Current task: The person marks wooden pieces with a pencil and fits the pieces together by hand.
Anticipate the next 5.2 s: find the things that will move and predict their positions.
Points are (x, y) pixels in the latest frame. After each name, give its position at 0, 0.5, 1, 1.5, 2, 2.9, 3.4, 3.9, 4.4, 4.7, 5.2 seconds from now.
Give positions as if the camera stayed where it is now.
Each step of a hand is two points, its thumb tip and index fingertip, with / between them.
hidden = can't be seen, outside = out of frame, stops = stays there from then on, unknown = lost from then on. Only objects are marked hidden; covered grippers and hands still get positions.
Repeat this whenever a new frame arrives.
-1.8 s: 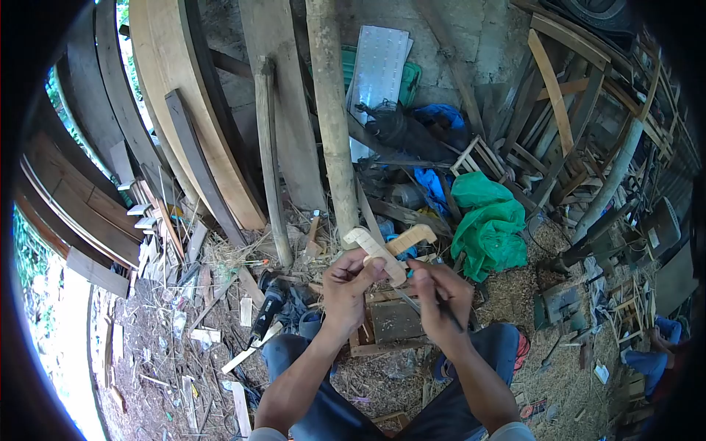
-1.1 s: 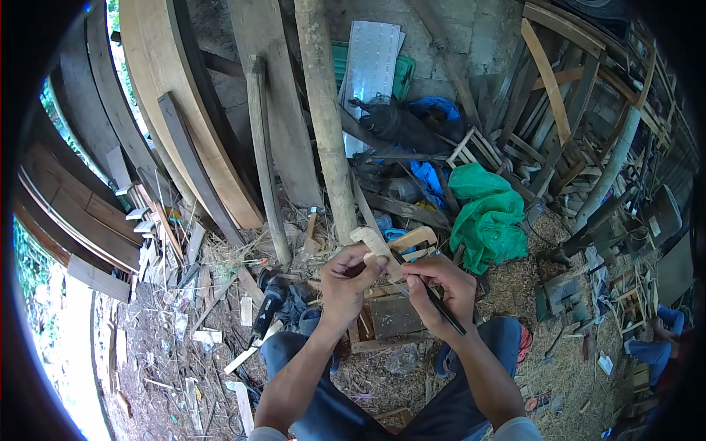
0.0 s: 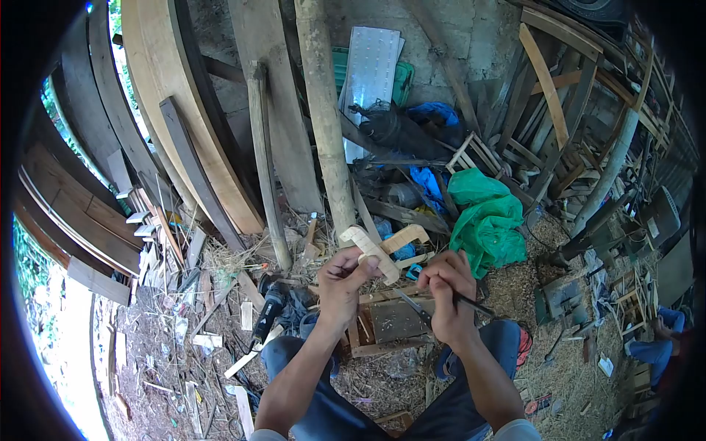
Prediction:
pale C-shaped wooden piece: (373, 251) (388, 251) (386, 253) (385, 251) (385, 252) (394, 251) (378, 246) (394, 255) stops
tan-brown C-shaped wooden piece: (396, 241) (410, 243) (414, 240) (411, 239) (413, 240) (419, 242) (401, 240) (420, 251) stops
black marking pencil: (463, 298) (452, 273) (455, 277) (454, 283) (453, 287) (458, 278) (489, 287) (442, 297) (445, 303) (450, 297) (445, 302)
left hand: (372, 261)/(372, 251) (386, 267)/(387, 255) (387, 269)/(390, 253) (386, 269)/(391, 253) (388, 270)/(392, 254) (396, 264)/(398, 256) (380, 254)/(380, 246) (395, 260)/(396, 254) (389, 259)/(389, 251) (390, 259)/(390, 251) (393, 262)/(394, 255)
right hand: (431, 275)/(426, 275) (406, 272)/(414, 260) (404, 277)/(414, 254) (404, 276)/(410, 257) (406, 277)/(410, 261) (410, 276)/(416, 259) (467, 264)/(450, 272) (421, 282)/(423, 272) (424, 287)/(429, 280) (432, 279)/(435, 273) (428, 285)/(429, 279)

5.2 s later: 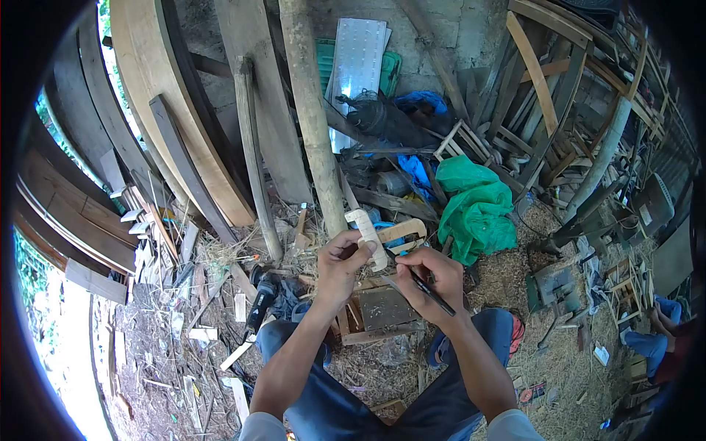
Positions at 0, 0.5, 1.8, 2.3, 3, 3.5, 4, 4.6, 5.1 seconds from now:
tan-brown C-shaped wooden piece: (395, 230) (394, 234) (398, 244) (399, 246) (398, 246) (396, 233) (394, 235) (397, 233) (387, 230)
black marking pencil: (421, 284) (459, 273) (452, 238) (452, 238) (452, 237) (474, 250) (439, 264) (425, 273) (447, 275)
left hand: (371, 246)/(372, 239) (369, 242)/(370, 235) (378, 252)/(381, 236) (380, 253)/(381, 237) (378, 254)/(380, 239) (370, 242)/(369, 230) (371, 244)/(371, 231) (371, 245)/(370, 229) (363, 241)/(362, 229)
right hand: (404, 268)/(405, 261) (428, 253)/(424, 261) (420, 242)/(417, 242) (420, 242)/(417, 242) (420, 243)/(416, 242) (464, 232)/(444, 243) (434, 252)/(413, 250) (409, 257)/(399, 245) (443, 255)/(431, 254)

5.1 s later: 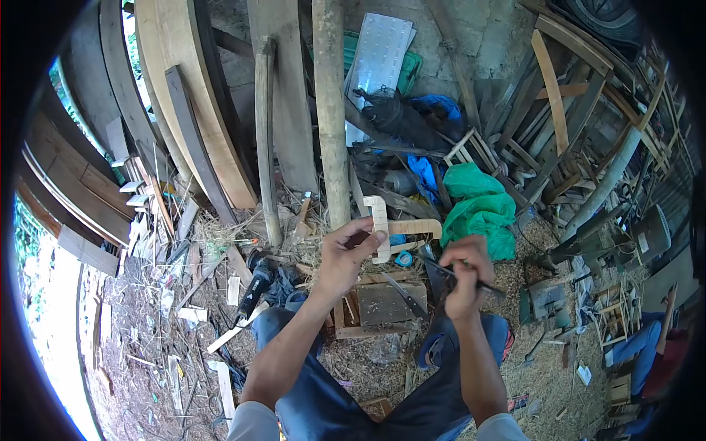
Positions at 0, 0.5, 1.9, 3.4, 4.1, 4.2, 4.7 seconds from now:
tan-brown C-shaped wooden piece: (406, 227) (413, 236) (418, 239) (411, 220) stops
black marking pencil: (463, 277) (467, 256) (467, 256) (466, 243) stops
right hand: (462, 257)/(449, 255) (440, 237)/(434, 237) (438, 237)/(433, 242) (449, 228)/(448, 220) stops

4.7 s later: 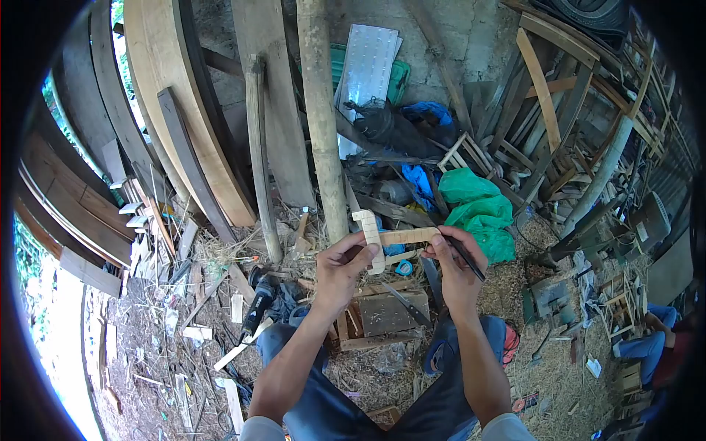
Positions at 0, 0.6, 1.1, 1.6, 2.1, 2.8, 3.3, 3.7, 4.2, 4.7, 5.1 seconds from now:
black marking pencil: (462, 252) (417, 282) (415, 291) (414, 288) (415, 290) (419, 289) (475, 259) (462, 253) stops
right hand: (439, 239)/(441, 230) (404, 273)/(404, 260) (402, 277)/(400, 264) (403, 276)/(403, 263) (404, 279)/(403, 268) (402, 276)/(404, 264) (458, 251)/(457, 241) (439, 241)/(439, 228) (435, 245)/(439, 234) (434, 244)/(438, 234) unknown

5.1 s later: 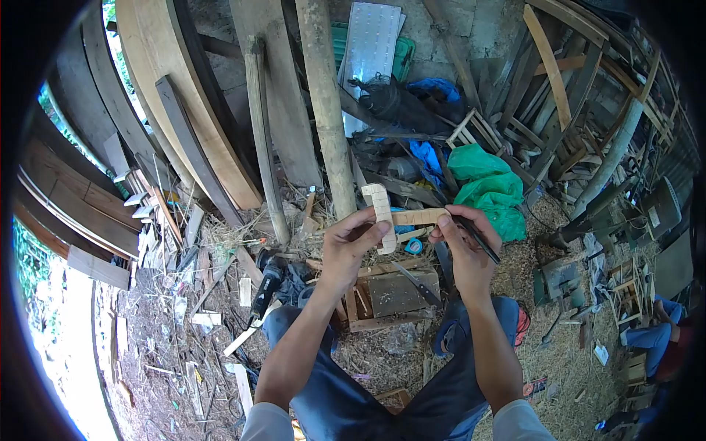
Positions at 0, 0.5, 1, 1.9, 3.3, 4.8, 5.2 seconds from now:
tan-brown C-shaped wooden piece: (416, 217) (416, 217) (415, 217) (408, 209) (411, 211) (404, 207) (412, 213)
black marking pencil: (474, 233) (473, 234) (473, 234) (478, 250) (424, 263) (486, 223) (470, 229)

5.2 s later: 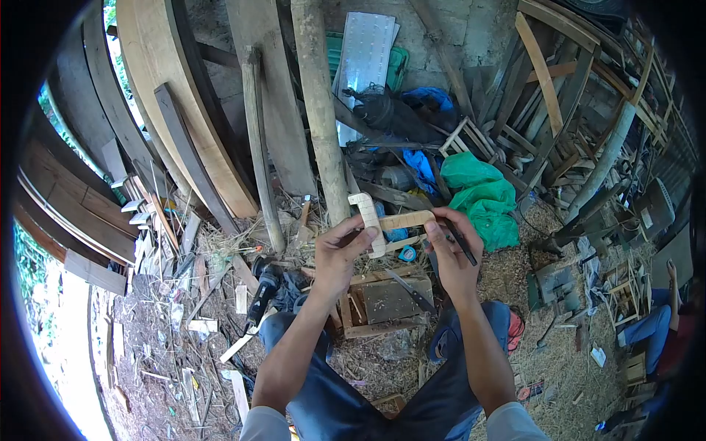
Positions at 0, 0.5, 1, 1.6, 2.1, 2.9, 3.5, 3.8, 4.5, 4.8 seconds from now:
pale C-shaped wooden piece: (371, 223) (350, 216) (359, 219) (367, 221) (370, 224) (368, 229) (378, 284) (380, 298) stops
tan-brown C-shaped wooden piece: (402, 220) (418, 212) (415, 214) (410, 216) (411, 218) (407, 224) (406, 264) (404, 281) (375, 263) (375, 253)
black marking pencil: (458, 236) (476, 232) (473, 234) (472, 240) (470, 239) (467, 241) (437, 257) (431, 272) (455, 254) (447, 260)
left hand: (373, 232)/(373, 215) (349, 222)/(352, 207) (355, 225)/(359, 213) (365, 229)/(366, 214) (367, 231)/(368, 218) (366, 237)/(369, 223) (378, 286)/(375, 288) (380, 302)/(374, 296) (382, 246)/(387, 246) (381, 243)/(386, 233)
right hand: (433, 224)/(435, 214) (452, 215)/(451, 209) (451, 217)/(450, 210) (451, 221)/(444, 214) (451, 224)/(444, 216) (443, 227)/(441, 219) (424, 256)/(425, 253) (419, 273)/(419, 269) (438, 238)/(431, 218) (419, 247)/(420, 228)

